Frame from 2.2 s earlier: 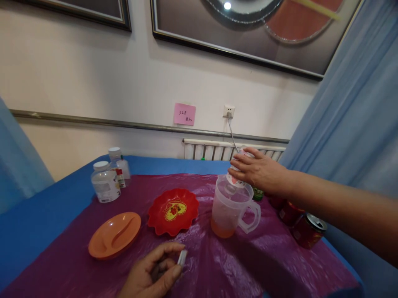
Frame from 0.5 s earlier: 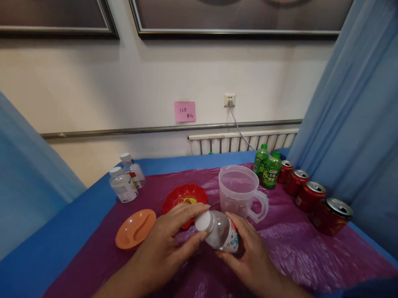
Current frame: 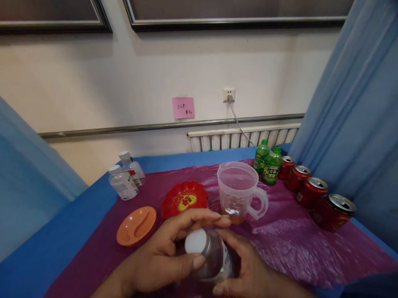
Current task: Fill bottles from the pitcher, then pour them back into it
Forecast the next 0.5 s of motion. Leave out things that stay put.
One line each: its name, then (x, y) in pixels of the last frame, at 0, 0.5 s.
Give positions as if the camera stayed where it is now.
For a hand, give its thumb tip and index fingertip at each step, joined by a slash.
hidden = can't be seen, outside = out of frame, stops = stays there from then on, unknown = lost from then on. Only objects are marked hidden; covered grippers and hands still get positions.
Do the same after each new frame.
clear plastic bottle with white label: (211, 257) (210, 244)
white bottle cap: (197, 242) (200, 220)
left hand: (210, 252)/(219, 213) (199, 232)/(196, 204)
right hand: (212, 291)/(207, 234) (209, 274)/(208, 227)

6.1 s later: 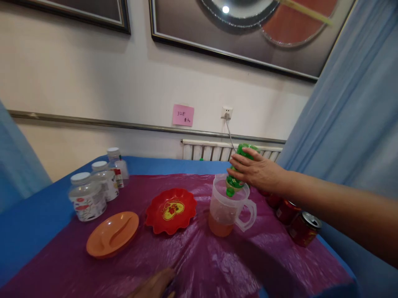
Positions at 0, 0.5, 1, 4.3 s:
green plastic bottle: (239, 170) (242, 166) (251, 161) (56, 218)
green plastic bottle: hidden hidden (252, 185) (237, 169)
right hand: (241, 172)/(229, 171) (248, 169)/(235, 167) (252, 180)/(253, 156) (242, 168)/(231, 165)

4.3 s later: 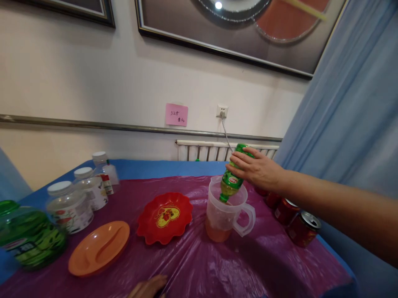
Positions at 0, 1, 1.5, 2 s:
green plastic bottle: (235, 172) (238, 154) (238, 166) (222, 207)
right hand: (240, 171)/(228, 168) (244, 157)/(230, 155) (245, 167)/(230, 168) (226, 228)/(225, 193)

